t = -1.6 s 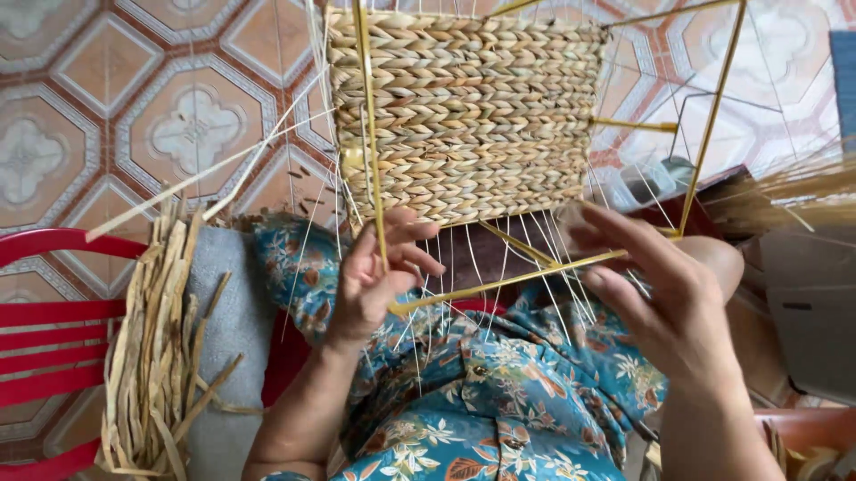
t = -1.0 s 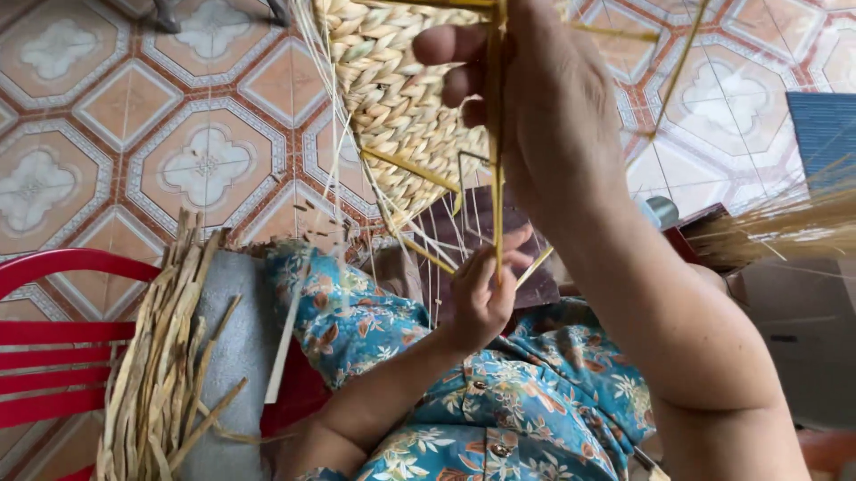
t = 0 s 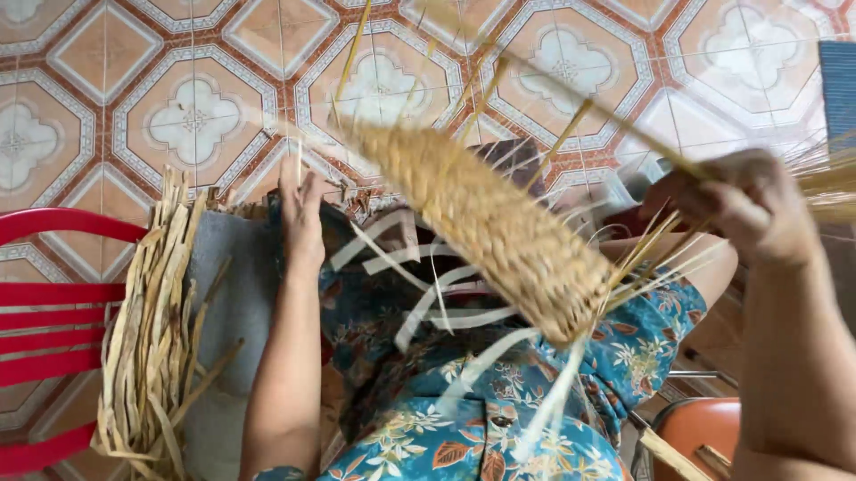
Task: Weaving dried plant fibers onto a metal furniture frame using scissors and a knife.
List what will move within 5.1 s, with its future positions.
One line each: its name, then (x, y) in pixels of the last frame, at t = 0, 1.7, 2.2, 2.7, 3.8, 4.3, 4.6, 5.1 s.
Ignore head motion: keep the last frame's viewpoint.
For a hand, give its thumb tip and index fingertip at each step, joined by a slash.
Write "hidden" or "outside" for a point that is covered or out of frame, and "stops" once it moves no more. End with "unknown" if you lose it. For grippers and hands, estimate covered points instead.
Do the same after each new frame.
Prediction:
left hand: (318, 182)/(291, 155) (352, 234)/(348, 217) (369, 212)/(369, 214) (358, 212)/(359, 211) (360, 249)/(356, 238) (367, 214)/(362, 215) (363, 207)/(359, 211) (388, 227)/(377, 205)

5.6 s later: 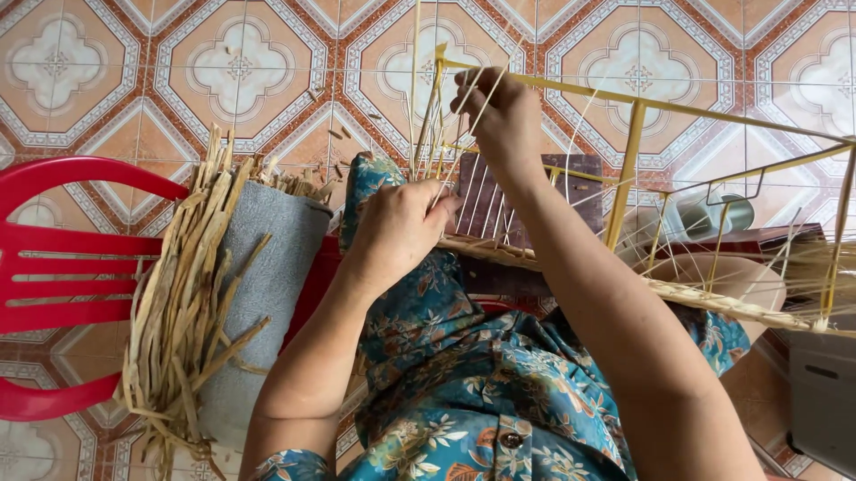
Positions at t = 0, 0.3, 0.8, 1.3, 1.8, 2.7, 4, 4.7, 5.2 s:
yellow metal frame with woven fiber panel: (613, 200) (612, 200) (609, 205) (611, 209) (608, 207) (607, 201) (612, 212) (609, 225) (609, 221)
left hand: (454, 200)/(440, 211) (456, 196)/(447, 202) (449, 196)/(446, 204) (461, 219)/(444, 209) (460, 206)/(447, 205) (484, 196)/(456, 209) (463, 270)/(472, 227) (459, 287)/(463, 267) (462, 285)/(467, 264)
right hand: (464, 85)/(461, 74) (483, 95)/(493, 64) (509, 111)/(510, 104) (479, 216)/(479, 207) (513, 95)/(503, 77) (507, 88)/(544, 40) (468, 266)/(469, 251) (466, 299)/(464, 292) (466, 297)/(469, 292)

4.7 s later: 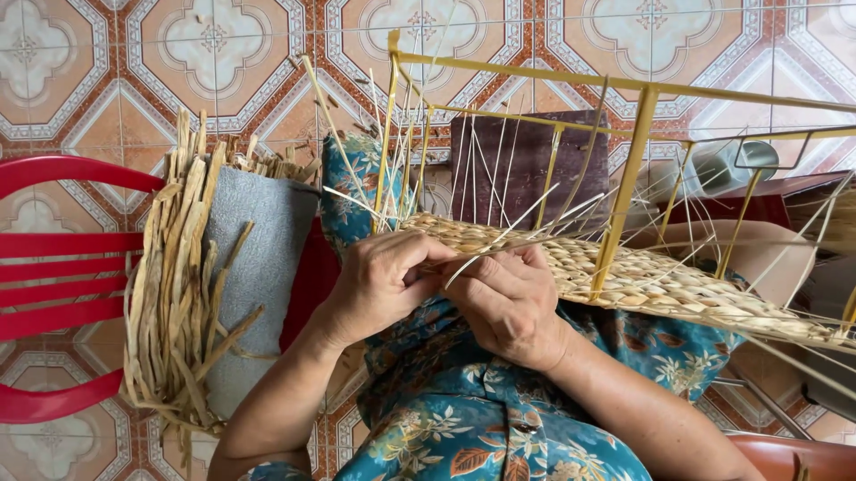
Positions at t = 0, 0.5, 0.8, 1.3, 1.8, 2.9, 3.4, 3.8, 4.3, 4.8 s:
yellow metal frame with woven fiber panel: (605, 200) (605, 197) (604, 192) (600, 192) (615, 185) (617, 173) (615, 178) (616, 184) (613, 179) (604, 176)
left hand: (445, 277)/(446, 257) (448, 275)/(450, 254) (455, 236)/(446, 226) (438, 212)/(428, 203) (485, 242)/(464, 225) (513, 211)/(489, 208) (509, 202)/(511, 188) (507, 209)/(497, 199) (534, 241)/(498, 231) (530, 249)/(516, 241)
right hand: (452, 291)/(447, 285) (451, 289)/(452, 285) (490, 261)/(489, 239) (466, 225)/(479, 206) (496, 138)/(510, 96) (527, 38)/(543, 24) (515, 138)/(526, 136) (533, 130)/(553, 121) (542, 114)/(559, 102) (588, 134)/(623, 81)

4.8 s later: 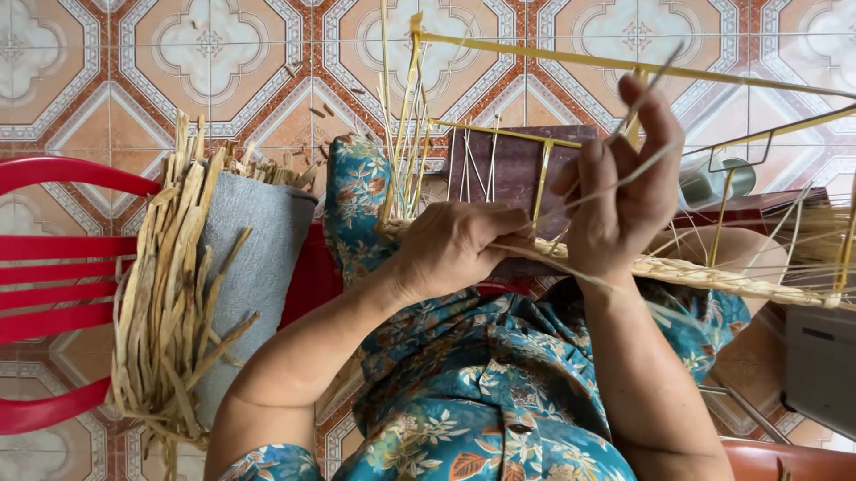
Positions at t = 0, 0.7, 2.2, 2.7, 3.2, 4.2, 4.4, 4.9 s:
yellow metal frame with woven fiber panel: (605, 180) (590, 180) (595, 182) (603, 170) (606, 170) (592, 171) (595, 168) (587, 172)
left hand: (534, 249)/(519, 241) (508, 270)/(513, 267) (515, 209)/(506, 219) (504, 186)/(504, 191) (505, 187)/(503, 193) (519, 251)/(547, 244) (522, 247)/(548, 241) (536, 211)/(525, 215)
right hand: (593, 140)/(627, 91) (567, 308)/(579, 293) (574, 154)/(589, 105) (541, 205)/(555, 208) (558, 132)/(566, 135) (606, 283)/(607, 275) (613, 270)/(616, 262) (596, 102)/(612, 76)

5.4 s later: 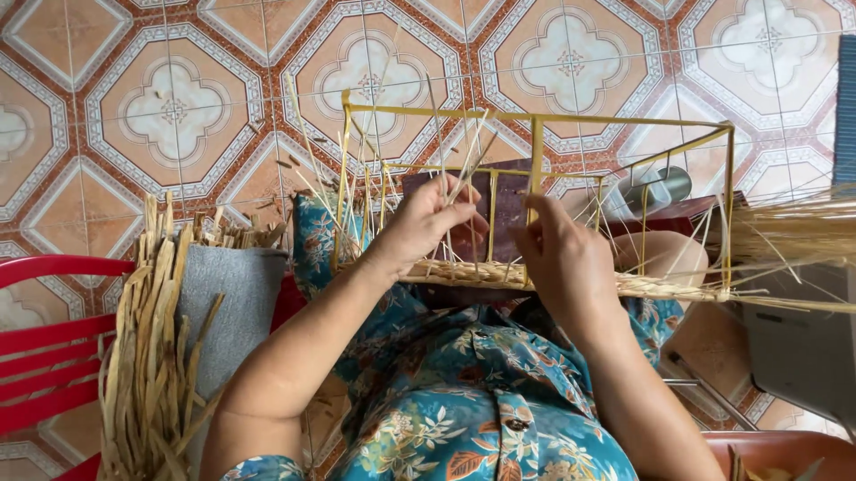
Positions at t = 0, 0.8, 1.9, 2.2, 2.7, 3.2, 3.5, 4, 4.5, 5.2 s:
left hand: (473, 209)/(474, 206) (479, 343)/(438, 274) (575, 171)/(582, 160) (584, 220)/(603, 201) (546, 298)/(556, 286) (546, 298)/(546, 277) (548, 283)/(540, 204) (552, 267)/(544, 204) (563, 232)/(557, 227) (584, 228)/(579, 226)
right hand: (513, 230)/(529, 204) (670, 255)/(707, 205) (543, 281)/(556, 266) (541, 286)/(552, 282) (553, 302)/(561, 302) (553, 275)/(566, 265) (549, 199)/(572, 170) (620, 314)/(623, 298) (580, 197)/(589, 190) (653, 226)/(658, 215)

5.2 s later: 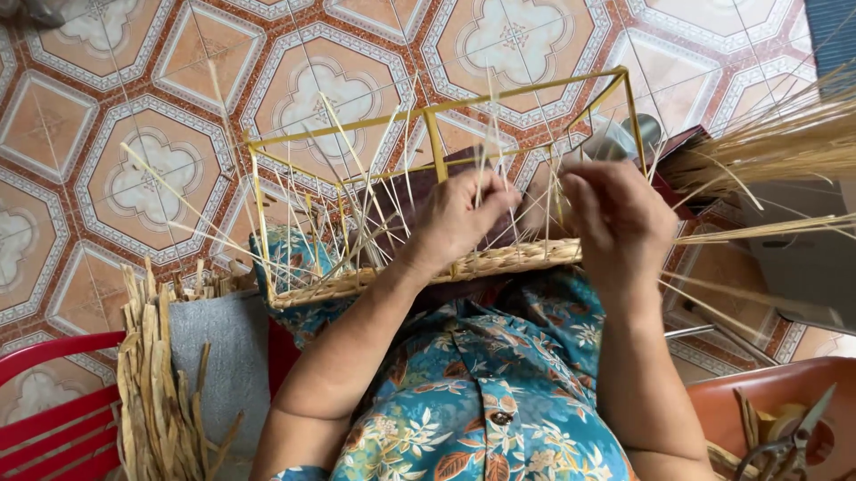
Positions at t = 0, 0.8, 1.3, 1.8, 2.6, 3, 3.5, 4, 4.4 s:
left hand: (513, 201)/(512, 199) (550, 233)/(528, 210) (541, 182)/(554, 194) (516, 176)/(535, 188) (549, 210)/(555, 207) (582, 266)/(592, 247) (568, 234)/(571, 229) (583, 246)/(584, 236) (583, 227)/(577, 241)
right hand: (560, 184)/(561, 173) (548, 177)/(542, 166) (649, 296)/(645, 271) (609, 211)/(592, 197) (573, 169)/(567, 159) (606, 234)/(601, 227) (567, 158)/(579, 135) (570, 158)/(583, 135) (630, 223)/(644, 202)

